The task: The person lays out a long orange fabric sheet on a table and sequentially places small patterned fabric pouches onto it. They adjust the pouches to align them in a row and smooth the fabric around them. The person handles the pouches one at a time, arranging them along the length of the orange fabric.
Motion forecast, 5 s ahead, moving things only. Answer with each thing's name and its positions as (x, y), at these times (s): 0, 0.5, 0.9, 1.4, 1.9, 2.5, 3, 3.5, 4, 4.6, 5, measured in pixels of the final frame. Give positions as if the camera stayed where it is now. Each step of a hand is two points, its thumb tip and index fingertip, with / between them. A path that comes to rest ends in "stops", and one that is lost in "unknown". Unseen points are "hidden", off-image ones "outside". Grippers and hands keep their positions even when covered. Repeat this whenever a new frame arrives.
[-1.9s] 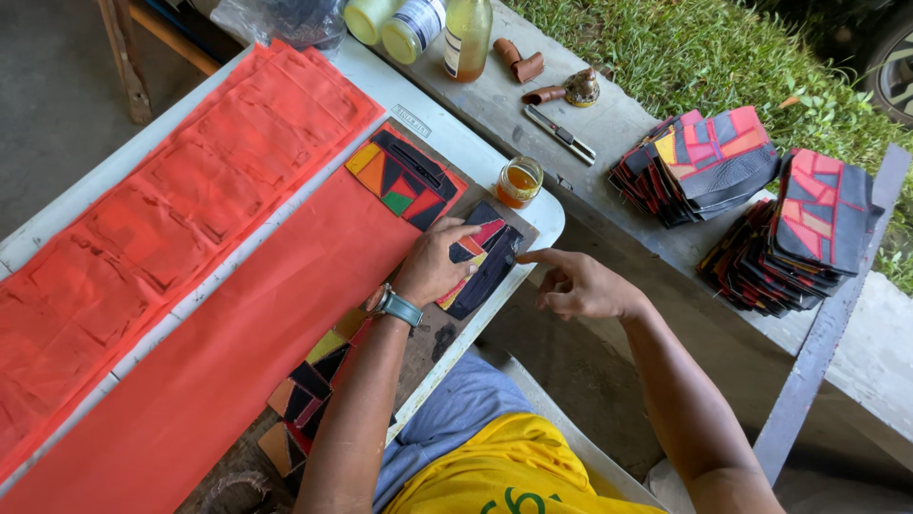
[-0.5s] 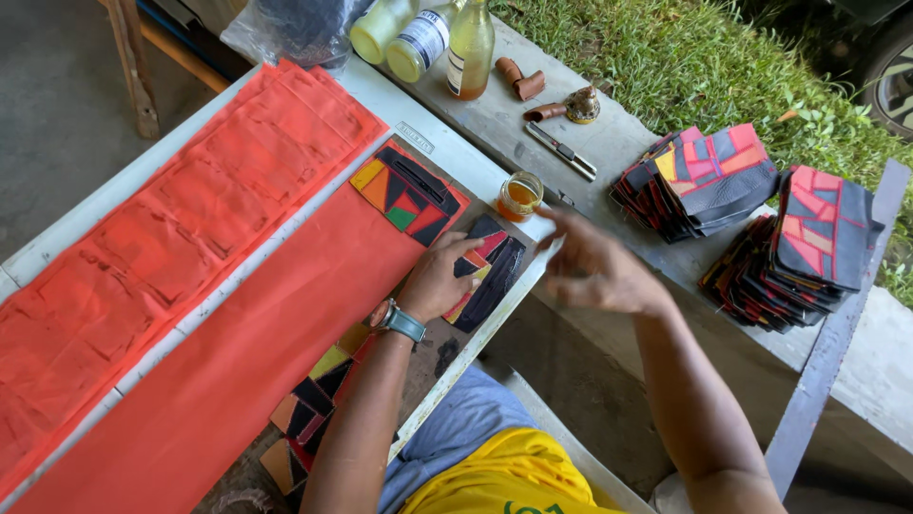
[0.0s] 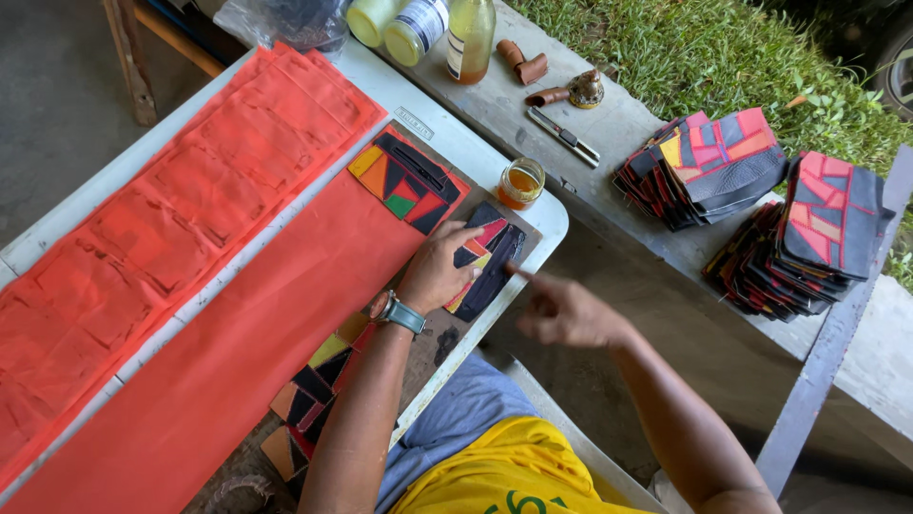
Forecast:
patchwork zippered pouch: (482, 263) (486, 260) (487, 258) (458, 251) (459, 244) (459, 249) (459, 247) (458, 244) (459, 247) (457, 245) (467, 261)
left hand: (479, 270)/(480, 230) (480, 271)/(479, 230) (481, 268)/(480, 228) (436, 285)/(419, 246) (472, 288)/(482, 260) (473, 287)/(479, 258) (466, 281)/(480, 259) (465, 281)/(478, 256) (467, 286)/(475, 259) (468, 284)/(477, 257) (509, 277)/(482, 265)
right hand: (531, 329)/(516, 266) (520, 369)/(495, 305) (503, 345)/(475, 316) (552, 195)/(522, 177) (572, 292)/(548, 248) (532, 317)/(509, 271) (530, 314)/(508, 279) (536, 199)/(529, 179) (532, 319)/(507, 264) (532, 310)/(505, 279) (528, 212)/(524, 171)

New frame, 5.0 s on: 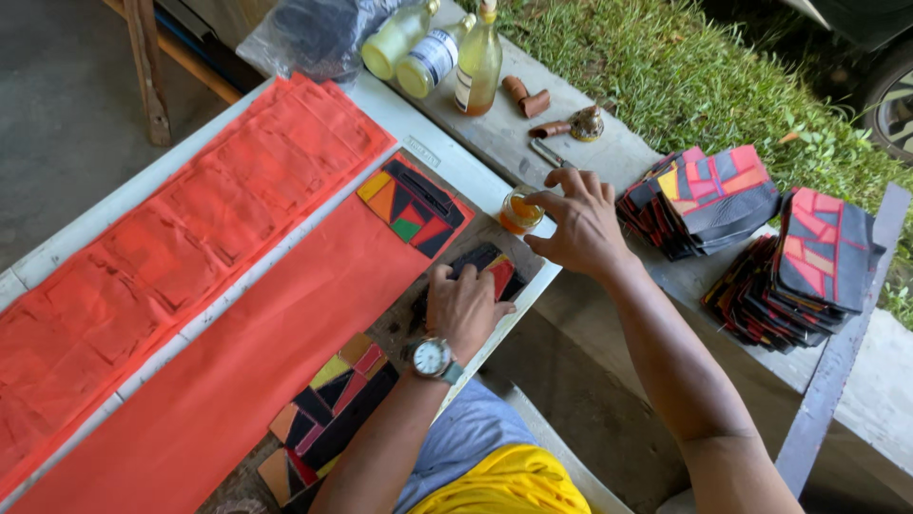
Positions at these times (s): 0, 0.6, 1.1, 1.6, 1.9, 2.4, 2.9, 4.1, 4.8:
patchwork zippered pouch: (471, 288) (492, 286) (487, 286) (491, 286) (490, 286) (491, 283) (471, 273) (473, 271) (445, 293)
left hand: (512, 305)/(486, 292) (483, 306)/(489, 269) (482, 312)/(487, 269) (479, 305)/(486, 270) (480, 305)/(488, 270) (482, 296)/(462, 253) (470, 273)/(461, 253) (467, 273)/(449, 262) (449, 293)/(442, 271)
right hand: (532, 242)/(530, 202) (568, 274)/(557, 230) (552, 337)/(534, 260) (527, 385)/(500, 317) (518, 391)/(492, 315) (511, 336)/(504, 312) (538, 230)/(528, 210) (523, 357)/(500, 301) (490, 325)/(478, 273)

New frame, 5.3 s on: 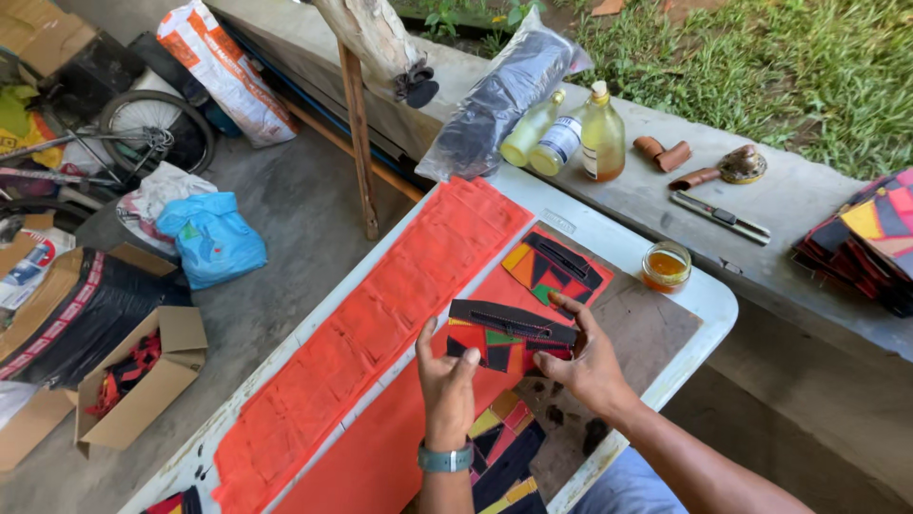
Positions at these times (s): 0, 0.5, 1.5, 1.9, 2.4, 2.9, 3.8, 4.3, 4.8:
patchwork zippered pouch: (506, 340) (476, 313) (491, 319) (487, 321) (482, 316) stops
left hand: (475, 349)/(439, 313) (446, 302)/(427, 284) (467, 303)/(448, 293) (470, 310)/(445, 296) (480, 325)/(433, 294) (475, 444)/(484, 418) (403, 355)/(413, 350) stops
right hand: (536, 356)/(551, 294) (562, 293)/(575, 240) (534, 324)/(546, 257) (532, 327)/(542, 259) (493, 267)/(479, 254) (473, 288)/(460, 290) (420, 277)/(407, 284) (384, 248)/(384, 284) (428, 214)/(415, 234)

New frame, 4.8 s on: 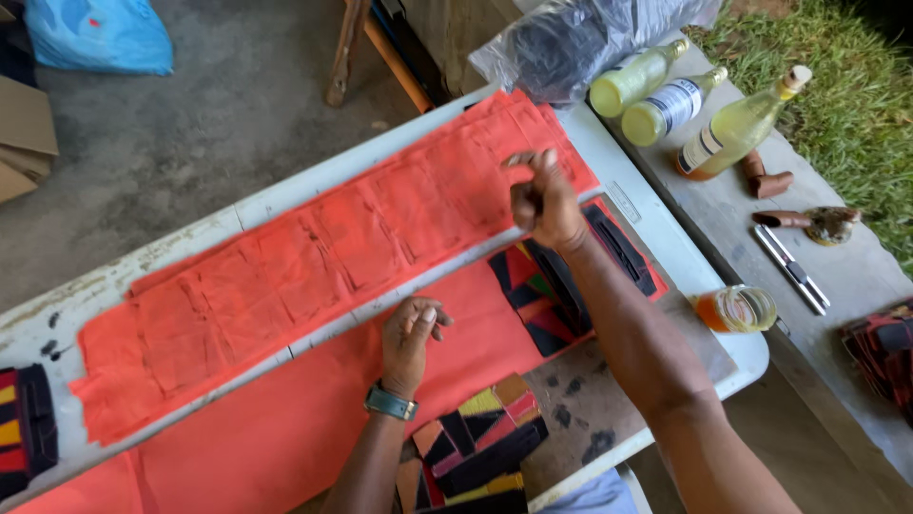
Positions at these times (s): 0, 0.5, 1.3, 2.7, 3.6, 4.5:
patchwork zippered pouch with pink stripe: (478, 434) (478, 434) (478, 434) (478, 434) (482, 444) (532, 406)
left hand: (428, 301)/(439, 299) (429, 304)/(438, 300) (436, 308)/(442, 302) (440, 295)/(442, 291) (488, 462)/(454, 412) (528, 404)/(520, 390)
right hand: (545, 148)/(507, 162) (574, 187)/(534, 188) (621, 266)/(576, 254) (532, 226)/(558, 183) outside (605, 446)/(638, 362)

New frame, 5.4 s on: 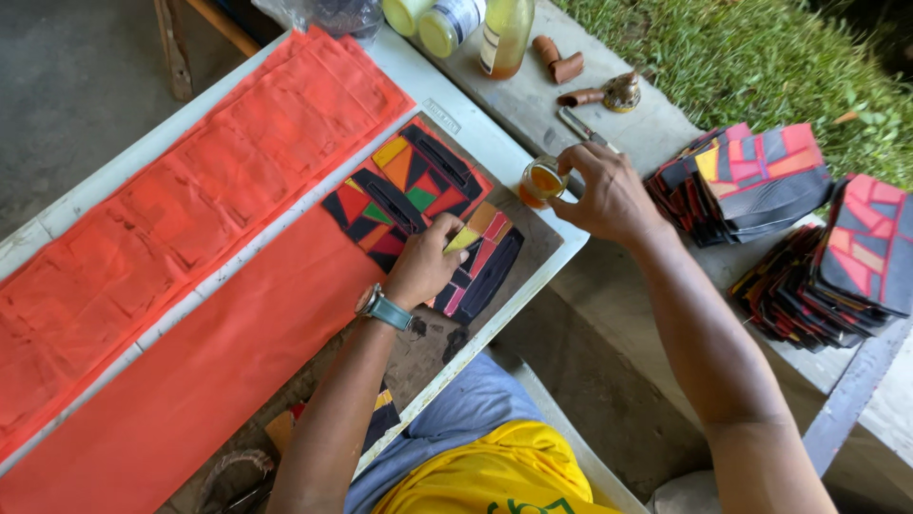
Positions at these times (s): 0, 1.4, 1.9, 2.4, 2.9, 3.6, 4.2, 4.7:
patchwork zippered pouch with pink stripe: (475, 263) (495, 263) (496, 264) (496, 263) (493, 271) (499, 258) stops
left hand: (466, 249)/(460, 225) (486, 258)/(483, 227) (488, 259)/(484, 230) (487, 258)/(484, 228) (487, 260)/(484, 232) (497, 265)/(494, 215) (495, 267)/(496, 222) (494, 269)/(496, 225)
right hand: (552, 198)/(562, 165) (591, 279)/(557, 254) (578, 310)/(551, 268) (579, 297)/(556, 250) (590, 224)/(568, 193) (600, 240)/(571, 213) (570, 316)/(538, 259) (546, 342)/(522, 272)

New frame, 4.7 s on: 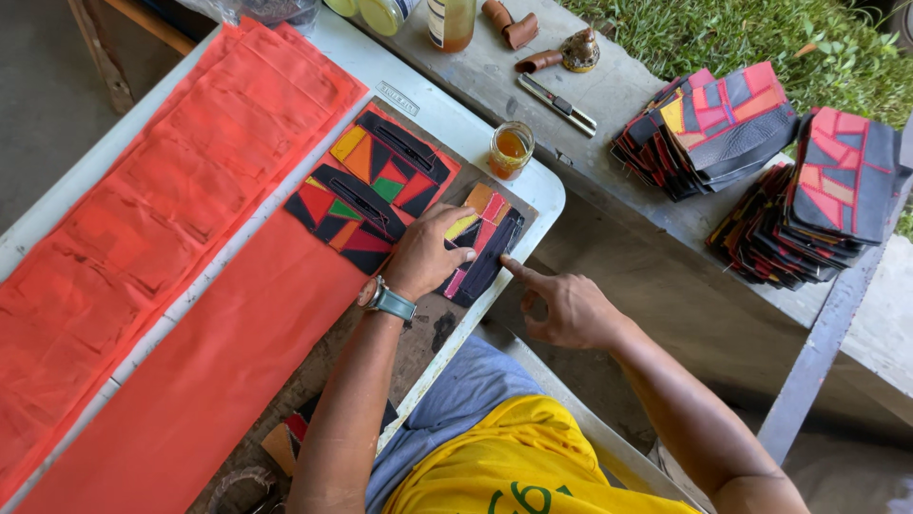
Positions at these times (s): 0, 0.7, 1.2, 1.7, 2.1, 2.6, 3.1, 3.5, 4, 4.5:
patchwork zippered pouch with pink stripe: (478, 244) (478, 246) (478, 244) (480, 244) (479, 241) (476, 242) (445, 245) (450, 233) (453, 231) (461, 234)
left hand: (474, 252)/(471, 207) (480, 263)/(474, 212) (477, 260)/(476, 212) (479, 263)/(478, 213) (477, 260)/(475, 212) (475, 257)/(473, 221) (438, 287)/(438, 252) (478, 279)/(475, 245) (474, 273)/(477, 243) (469, 271)/(483, 248)
right hand: (534, 320)/(502, 253) (517, 193)/(512, 151) (556, 319)/(527, 227) (536, 338)/(512, 255) (516, 348)/(493, 272) (505, 327)/(487, 303) (527, 177)/(516, 151) (519, 176)/(514, 148) (520, 187)/(508, 146) (568, 291)/(536, 220)

